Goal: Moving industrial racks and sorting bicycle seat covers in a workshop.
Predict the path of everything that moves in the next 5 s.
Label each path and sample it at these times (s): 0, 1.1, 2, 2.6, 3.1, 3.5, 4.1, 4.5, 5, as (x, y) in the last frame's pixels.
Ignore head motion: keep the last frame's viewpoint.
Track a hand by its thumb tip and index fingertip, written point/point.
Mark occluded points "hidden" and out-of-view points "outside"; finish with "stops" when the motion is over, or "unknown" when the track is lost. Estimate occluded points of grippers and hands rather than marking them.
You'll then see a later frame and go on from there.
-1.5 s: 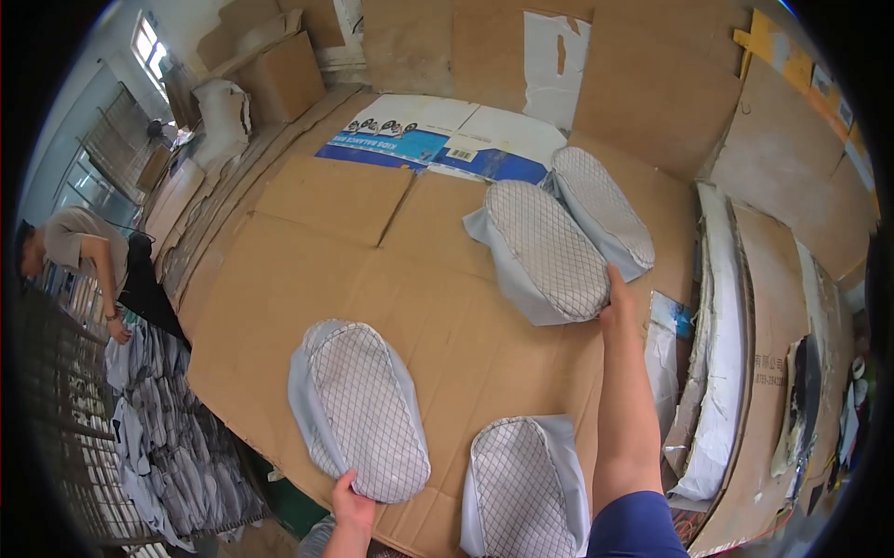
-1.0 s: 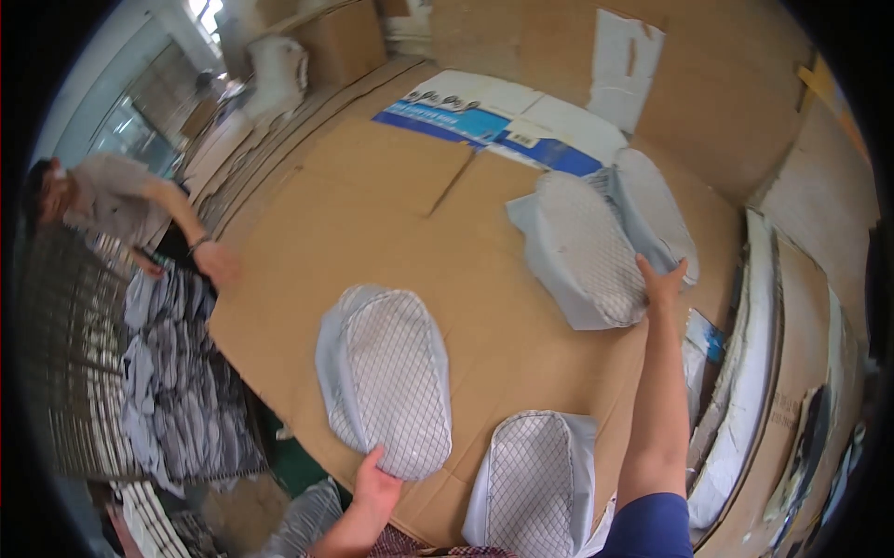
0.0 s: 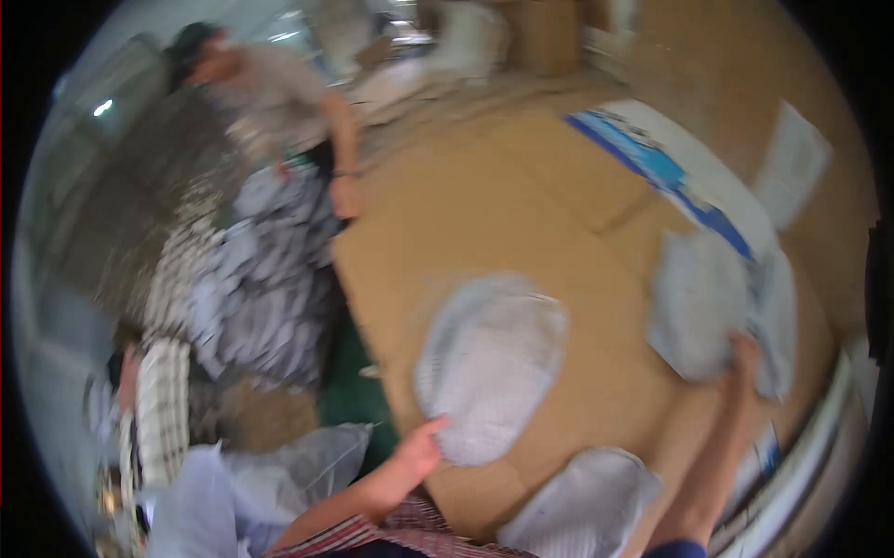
grey quilted seat cover: (492, 368) (531, 462) (557, 446) (526, 406) (330, 362) (243, 404) (202, 395) (167, 376) (155, 380)
grey quilted seat cover: (587, 508) (587, 508) (598, 528) (464, 502) (282, 421) (231, 420) (208, 392) (175, 368) (164, 383)
grey quilted seat cover: (701, 304) (733, 353) (742, 417) (537, 546) (281, 399) (259, 351) (282, 274) (300, 266) (277, 277)
grey quilted seat cover: (775, 321) (791, 322) (803, 368) (635, 548) (284, 342) (243, 299) (261, 227) (284, 230) (255, 237)
left hand: (445, 420)/(452, 413) (466, 481)/(491, 468) (486, 484)/(499, 464) (429, 421)/(441, 415) (260, 385)/(270, 381) (213, 404)/(217, 403) (182, 406)/(184, 402) (149, 390)/(152, 388) (135, 405)/(140, 400)
right hand: (731, 335)/(736, 333) (751, 398)/(754, 395) (772, 453)/(787, 447) outside (328, 390)/(337, 368) (264, 313)/(263, 298) (275, 245)/(275, 232) (295, 231)/(295, 224) (268, 241)/(264, 231)

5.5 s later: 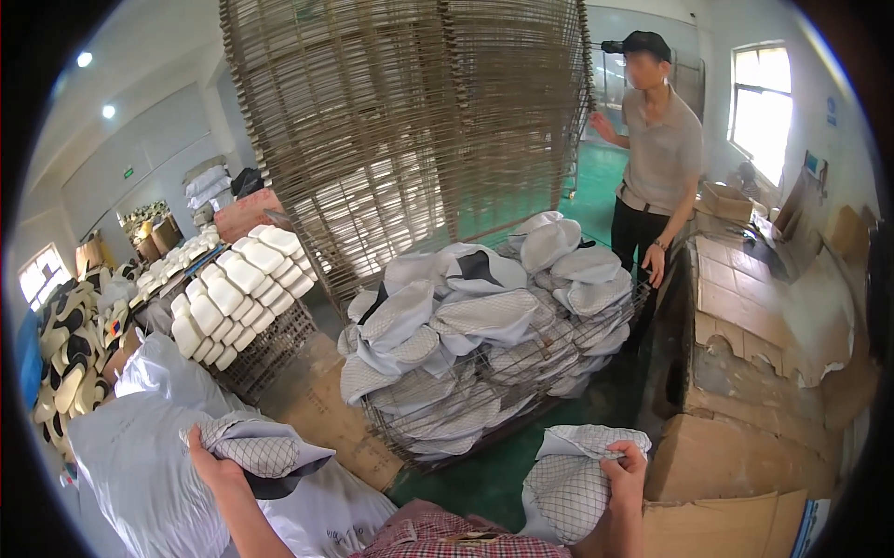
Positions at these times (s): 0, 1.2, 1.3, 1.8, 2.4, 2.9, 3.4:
grey quilted seat cover: (254, 431) (265, 426) (264, 422) (331, 315) (382, 255) (374, 281) (383, 265)
grey quilted seat cover: (265, 459) (278, 454) (277, 450) (333, 353) (346, 253) (366, 303) (385, 248)
grey quilted seat cover: (567, 497) (571, 497) (573, 502) (595, 488) (404, 300) (401, 347) (385, 375)
grey quilted seat cover: (594, 442) (602, 454) (607, 456) (629, 435) (451, 266) (426, 330) (431, 341)
left hand: (195, 423)/(205, 419) (193, 419)/(201, 414) (194, 409)/(202, 404) (271, 287)/(284, 283) (312, 235)/(317, 245) (354, 347)/(347, 354) (358, 294)/(351, 285)
right hand: (603, 465)/(612, 451) (611, 470)/(617, 460) (618, 473)/(620, 463) (636, 450)/(645, 437) (377, 342)/(397, 307) (442, 384)/(450, 383) (424, 366)/(425, 368)

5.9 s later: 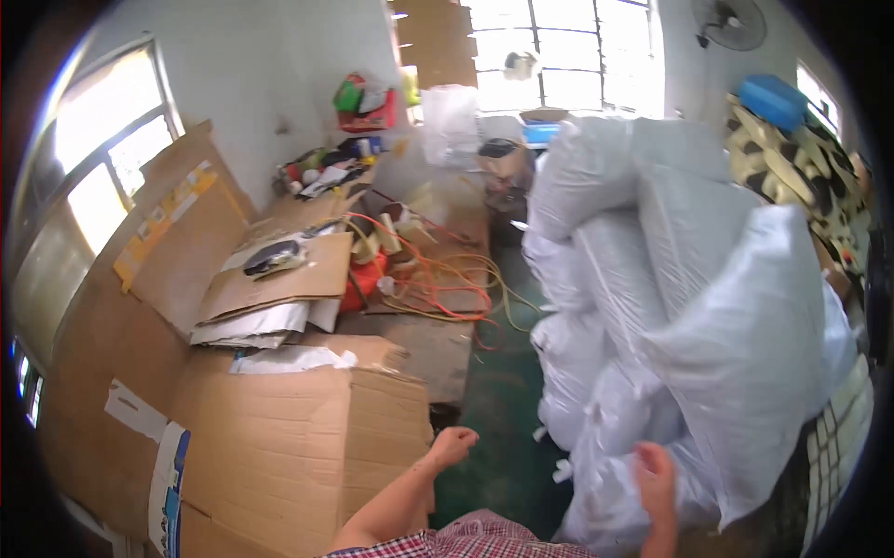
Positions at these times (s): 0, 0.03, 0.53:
left hand: (471, 438)/(473, 440) (460, 417)/(463, 422) (312, 262)/(312, 261)
right hand: (637, 486)/(639, 472) (582, 451)/(582, 434) (330, 356)/(328, 355)

